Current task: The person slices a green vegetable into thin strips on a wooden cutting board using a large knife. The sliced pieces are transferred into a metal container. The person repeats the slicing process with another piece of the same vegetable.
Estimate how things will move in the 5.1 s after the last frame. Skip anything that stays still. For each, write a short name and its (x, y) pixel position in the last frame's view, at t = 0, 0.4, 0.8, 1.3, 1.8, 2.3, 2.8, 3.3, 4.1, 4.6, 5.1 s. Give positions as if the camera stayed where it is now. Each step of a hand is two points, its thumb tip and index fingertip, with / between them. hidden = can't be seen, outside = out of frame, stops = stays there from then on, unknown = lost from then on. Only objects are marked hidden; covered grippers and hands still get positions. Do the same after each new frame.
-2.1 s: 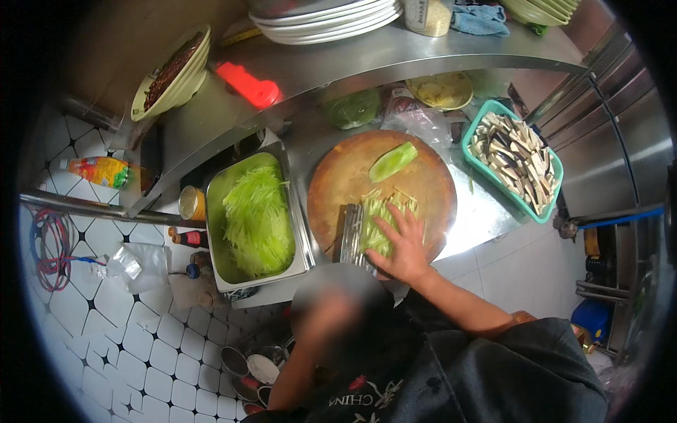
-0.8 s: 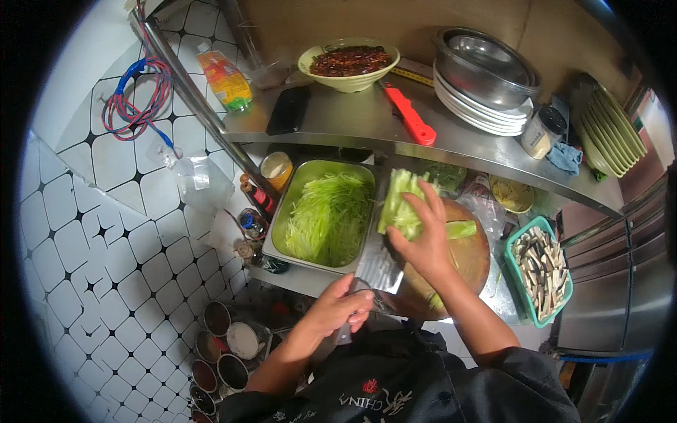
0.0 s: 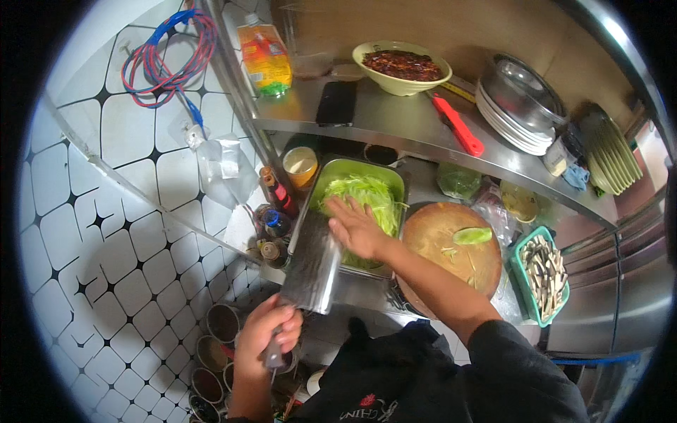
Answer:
large steel cleaver: (311, 269) (344, 310) (402, 287) (452, 294) (406, 324) (453, 312) (379, 271) (306, 305) (416, 282) (436, 295) (441, 295)
small bunch of green vegetable strips: (460, 298) (460, 298) (460, 298) (460, 298) (460, 294) (433, 260) (382, 201) hidden hidden hidden hidden
peeled green vegetable chunk: (473, 236) (473, 236) (473, 236) (473, 236) (473, 236) (473, 236) (473, 236) (473, 236) (465, 253) (466, 281) (461, 290)
left hand: (289, 311)/(292, 307) (333, 374)/(331, 361) (396, 327)/(389, 314) (443, 326)/(436, 317) (405, 362)/(399, 367) (454, 337)/(447, 339) (378, 331)/(378, 318) (311, 363)/(308, 355) (402, 323)/(394, 317) (417, 324)/(413, 315) (420, 316)/(412, 313)
right hand: (330, 225)/(328, 205) (415, 211)/(413, 204) (451, 288)/(448, 285) (459, 278)/(454, 266) (456, 274)/(454, 269) (459, 286)/(464, 269) (393, 204)/(390, 184) (366, 233)/(359, 222) (461, 269)/(459, 245) (463, 282)/(466, 272) (459, 292)/(460, 287)

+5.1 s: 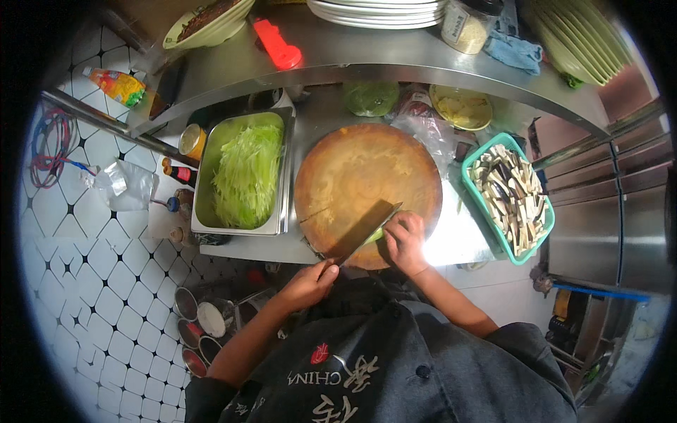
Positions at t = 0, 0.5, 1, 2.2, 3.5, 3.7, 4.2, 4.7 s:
large steel cleaver: (365, 239) (364, 253) (366, 255) (369, 253) (374, 249) (380, 241) (377, 249) (381, 240)
left hand: (336, 268)/(335, 263) (325, 299)/(323, 286) (330, 295)/(326, 286) (332, 300)/(328, 287) (335, 293)/(333, 283) (345, 279)/(343, 274) (338, 291)/(336, 282) (348, 279)/(344, 274)

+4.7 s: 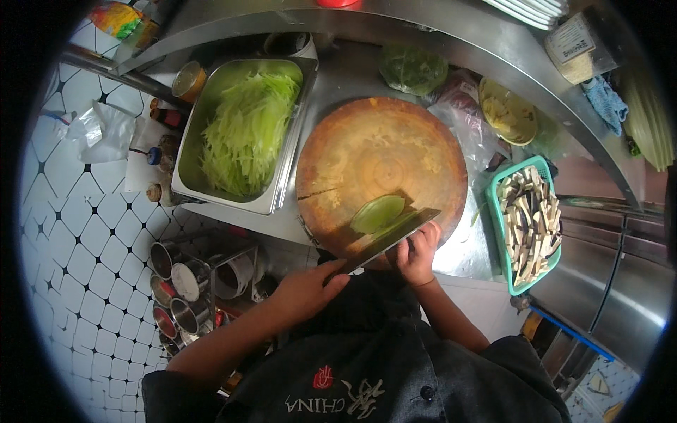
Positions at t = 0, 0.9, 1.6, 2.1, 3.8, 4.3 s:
large steel cleaver: (388, 240) (383, 254) (404, 225) (386, 251) (388, 249) (400, 235)
left hand: (343, 278)/(339, 267) (330, 298)/(328, 281) (368, 262)/(359, 250) (335, 295)/(331, 278) (340, 291)/(336, 275) (362, 270)/(352, 262)
right hand: (401, 237)/(404, 229) (410, 236)/(413, 224) stops

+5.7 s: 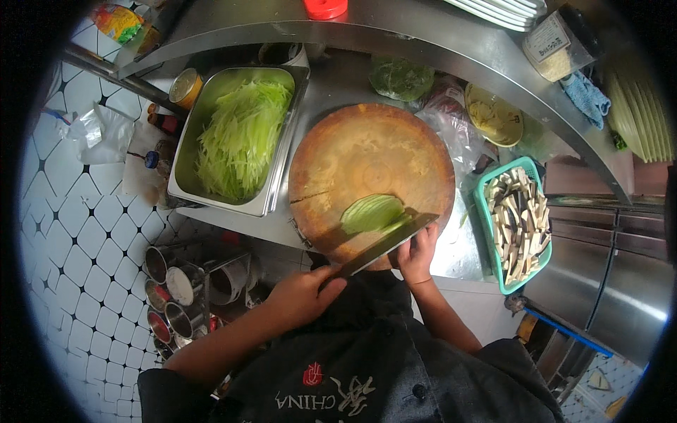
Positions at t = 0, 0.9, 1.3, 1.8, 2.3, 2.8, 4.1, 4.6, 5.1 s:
large steel cleaver: (385, 245) (381, 245) (396, 230) (379, 250) (382, 246) (400, 226) (402, 225) (381, 249) (394, 236)
left hand: (344, 284)/(336, 273) (339, 284)/(333, 271) (360, 259)/(351, 258) (335, 290)/(330, 276) (341, 282)/(338, 271) (361, 257)/(354, 255) (369, 256)/(358, 256) (336, 288)/(332, 276) (356, 267)/(351, 262)

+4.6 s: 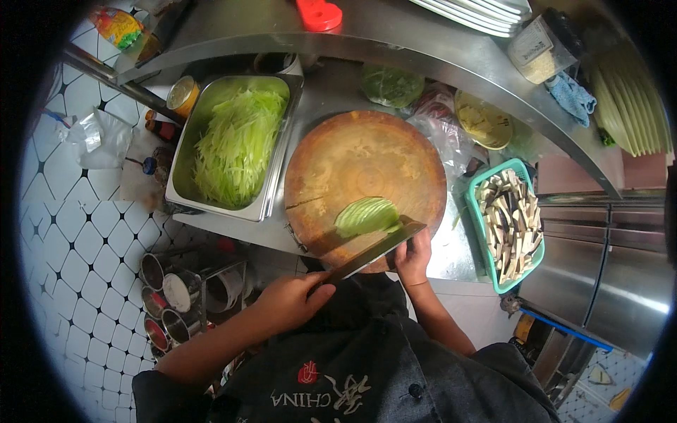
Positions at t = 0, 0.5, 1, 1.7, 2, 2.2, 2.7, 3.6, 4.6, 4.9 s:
large steel cleaver: (376, 251) (388, 238) (387, 244) (395, 229) (381, 244) (376, 246) (375, 246) (373, 246) (382, 240) (386, 234)
left hand: (333, 290)/(328, 279) (352, 269)/(347, 265) (346, 276)/(340, 272) (359, 259)/(351, 256) (340, 277)/(334, 271) (332, 281)/(329, 273) (333, 281)/(326, 275) (331, 283)/(326, 275) (344, 274)/(337, 269) (349, 263)/(342, 262)

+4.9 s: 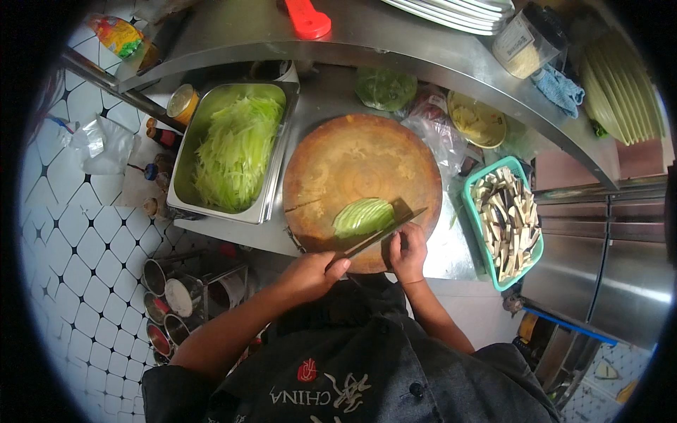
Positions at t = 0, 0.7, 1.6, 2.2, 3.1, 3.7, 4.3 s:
large steel cleaver: (382, 234) (373, 244) (374, 231) (324, 217) (328, 225) (330, 225) (333, 223)
peeled green vegetable chunk: (365, 218) (365, 218) (363, 220) (352, 220) (348, 222) (343, 226) (344, 227)
left hand: (346, 263)/(340, 263) (332, 276)/(328, 273) (334, 263)/(330, 261) (293, 258)/(292, 258) (298, 266)/(294, 264) stops
right hand: (397, 234)/(400, 228) (396, 234)/(400, 229) (433, 227)/(438, 221) (360, 213)/(360, 194) (349, 227)/(353, 203) (352, 228)/(347, 216) (352, 227)/(351, 213)

